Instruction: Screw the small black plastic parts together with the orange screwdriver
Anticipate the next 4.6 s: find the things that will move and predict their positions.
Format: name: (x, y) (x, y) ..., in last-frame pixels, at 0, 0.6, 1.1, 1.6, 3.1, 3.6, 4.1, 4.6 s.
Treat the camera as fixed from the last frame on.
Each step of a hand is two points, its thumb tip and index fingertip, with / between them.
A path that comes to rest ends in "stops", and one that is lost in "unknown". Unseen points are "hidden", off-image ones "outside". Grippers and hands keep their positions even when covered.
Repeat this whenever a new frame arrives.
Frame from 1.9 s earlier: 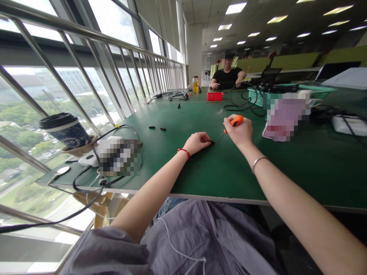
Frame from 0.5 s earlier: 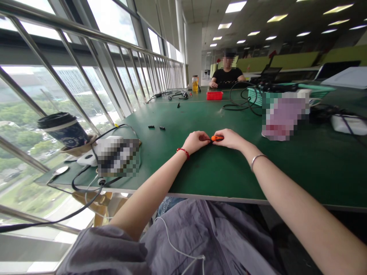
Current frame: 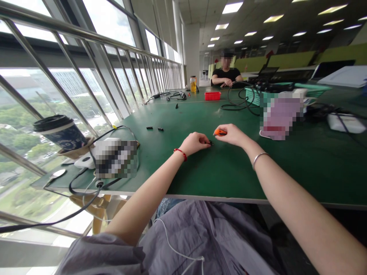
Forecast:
orange and black screwdriver: (220, 133) (216, 140) (216, 140) (217, 138) (222, 128) (230, 123) (237, 116) (234, 117)
left hand: (209, 146)/(208, 145) (209, 146)/(208, 145) (207, 143)/(206, 142) (208, 146)/(207, 146) (209, 138)/(209, 137) (210, 143)/(209, 142) (210, 147)/(211, 147) (209, 146)/(210, 146)
right hand: (216, 138)/(215, 136) (213, 148)/(213, 146) (212, 148)/(214, 146) (212, 146)/(218, 144) (214, 133)/(216, 134) (224, 127)/(229, 129) (231, 119)/(231, 117) (229, 118)/(229, 119)

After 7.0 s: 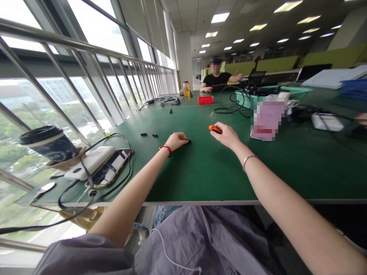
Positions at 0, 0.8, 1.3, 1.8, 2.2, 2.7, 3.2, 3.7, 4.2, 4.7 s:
orange and black screwdriver: (215, 129) (226, 124) (211, 130) (210, 131) (209, 133) (210, 128) (212, 130) (214, 130) (211, 129) (215, 129)
small black plastic part: (189, 141) (200, 143) stops
left hand: (189, 143)/(185, 143) (199, 145)/(199, 146) stops
right hand: (211, 134)/(213, 133) (223, 114)/(223, 119) (207, 127)/(211, 131) (206, 130)/(208, 133) (204, 132)/(206, 124) (210, 122)/(209, 121) (209, 123)/(212, 124) (211, 123)/(214, 124) (207, 126)/(209, 128) (214, 124)/(215, 127)

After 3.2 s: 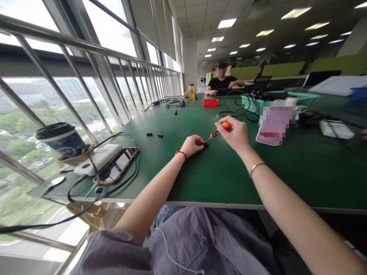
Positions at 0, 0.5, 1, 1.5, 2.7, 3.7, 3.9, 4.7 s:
right hand: (217, 125)/(219, 126) (218, 125)/(221, 126) (214, 128)/(216, 130) (221, 126)/(221, 129) (221, 126)/(222, 119) (219, 124)/(221, 122) (221, 125)/(220, 121) (219, 124)/(220, 126)

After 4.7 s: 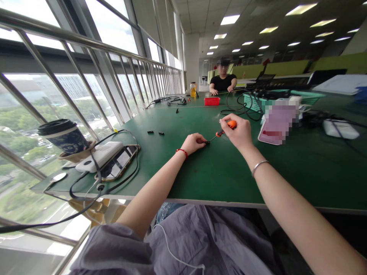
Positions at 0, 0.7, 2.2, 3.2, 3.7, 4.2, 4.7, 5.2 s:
right hand: (221, 122)/(222, 124) (221, 123)/(224, 117) (218, 124)/(221, 125) (217, 126)/(219, 128) (216, 126)/(218, 125) (216, 126)/(219, 121) (216, 125)/(218, 123) (215, 126)/(219, 119)

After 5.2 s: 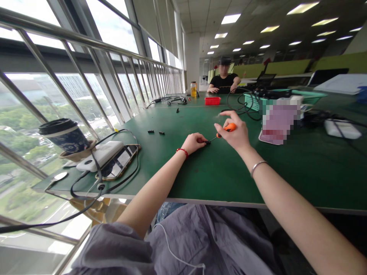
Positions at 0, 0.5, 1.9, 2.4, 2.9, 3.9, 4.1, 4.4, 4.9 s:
orange and black screwdriver: (224, 131) (224, 131) hidden hidden (230, 130) stops

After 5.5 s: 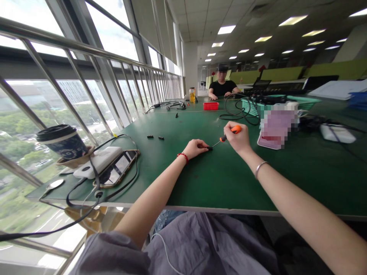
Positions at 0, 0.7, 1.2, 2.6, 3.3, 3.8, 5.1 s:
orange and black screwdriver: (228, 134) (229, 134) (224, 131) (224, 131) (226, 134) (226, 134) (220, 133)
right hand: (225, 129)/(228, 136) (225, 129)/(228, 134) (220, 125)/(226, 123) (220, 129)/(224, 119) (218, 127)/(222, 125) (219, 129)/(220, 130) (216, 130)/(221, 130)

